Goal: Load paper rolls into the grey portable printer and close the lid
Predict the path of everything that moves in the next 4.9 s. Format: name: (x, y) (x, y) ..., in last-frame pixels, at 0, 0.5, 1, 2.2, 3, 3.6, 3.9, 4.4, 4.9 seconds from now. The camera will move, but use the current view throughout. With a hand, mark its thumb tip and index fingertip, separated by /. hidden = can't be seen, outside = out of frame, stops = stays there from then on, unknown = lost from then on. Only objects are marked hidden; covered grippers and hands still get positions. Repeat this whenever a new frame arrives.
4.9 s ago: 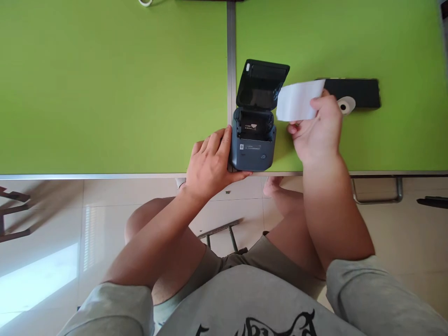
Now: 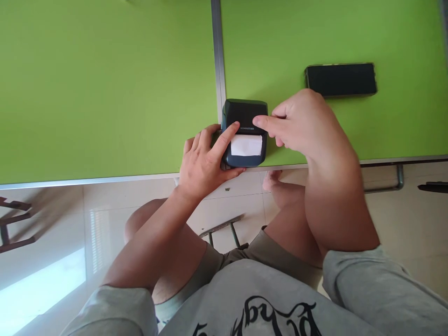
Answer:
left hand: (245, 169)/(234, 124) (247, 170)/(234, 127) (242, 178)/(227, 104) (247, 173)/(228, 119) (243, 175)/(229, 122) (244, 174)/(229, 125) (245, 172)/(224, 128) (245, 170)/(228, 132) (243, 172)/(229, 132)
right hand: (252, 119)/(270, 140) (249, 122)/(269, 142) (243, 121)/(276, 148) (248, 130)/(271, 156) (248, 140)/(263, 157) (257, 168)/(261, 159) (263, 130)/(260, 122) (262, 98)/(259, 91) (252, 123)/(240, 111)

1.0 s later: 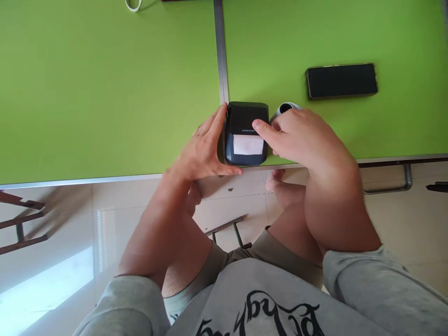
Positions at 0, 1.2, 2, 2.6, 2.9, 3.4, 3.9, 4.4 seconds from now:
left hand: (244, 177)/(230, 106) (249, 172)/(231, 121) (245, 175)/(232, 123) (246, 173)/(232, 126) (248, 171)/(227, 130) (247, 169)/(231, 133) stops
right hand: (245, 122)/(277, 147) (250, 131)/(272, 156) (250, 140)/(266, 157) (259, 167)/(263, 158) (264, 131)/(262, 123) (263, 101)/(261, 94) (254, 124)/(243, 113) (256, 124)/(248, 114)

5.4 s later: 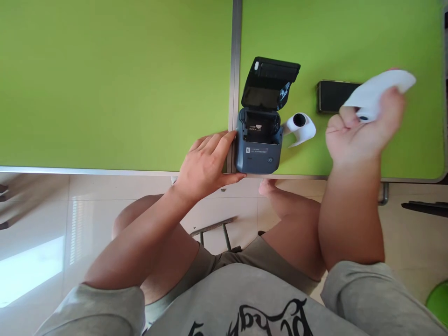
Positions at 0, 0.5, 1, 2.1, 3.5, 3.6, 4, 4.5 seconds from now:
thin paper roll with wide black core: (298, 125) (298, 125) (298, 125) (293, 126) (259, 130) (262, 135) (262, 141) (261, 145)
thick paper roll with narrow core: (374, 97) (353, 103) (327, 111) stops
left hand: (248, 176)/(236, 135) (252, 175)/(235, 134) (252, 176)/(235, 136) (250, 176)/(236, 136) (249, 175)/(237, 133) (248, 176)/(238, 129) (247, 174)/(255, 149) (244, 173)/(255, 151)

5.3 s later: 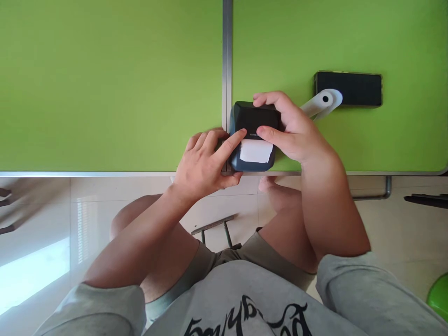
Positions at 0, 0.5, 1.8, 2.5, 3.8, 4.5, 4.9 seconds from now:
left hand: (241, 173)/(242, 132) (246, 173)/(231, 119) (251, 177)/(229, 123) (250, 173)/(229, 122) (213, 118)/(207, 134) (211, 115)/(207, 140) (224, 133)/(229, 139)
right hand: (253, 135)/(249, 110) (265, 123)/(255, 107) (282, 111)/(271, 109) (281, 109)/(270, 107) (275, 108)/(270, 110) stops

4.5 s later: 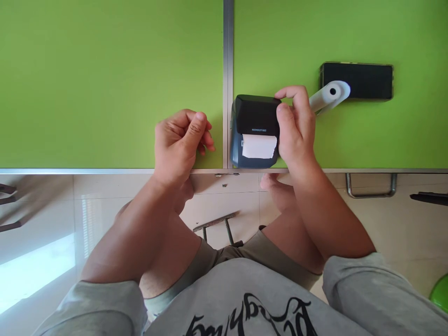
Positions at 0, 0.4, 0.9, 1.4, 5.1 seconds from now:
left hand: (211, 107)/(208, 135) (225, 127)/(231, 135) (253, 172)/(236, 118) (252, 170)/(236, 120) (246, 179)/(228, 109)
right hand: (279, 101)/(273, 105) (279, 103)/(273, 105) (285, 101)/(277, 95) (271, 121)/(271, 91) unknown

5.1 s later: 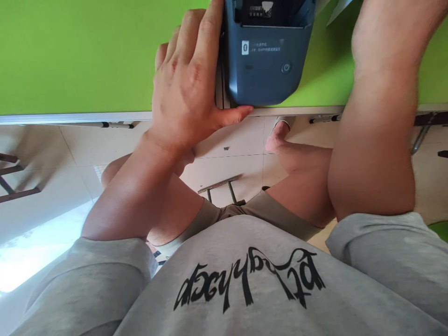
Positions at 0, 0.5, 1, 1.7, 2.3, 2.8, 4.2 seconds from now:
grey portable printer with black lid: (266, 45) (266, 42) outside stops
left hand: (247, 125)/outside (245, 131)/outside (241, 65)/outside unknown

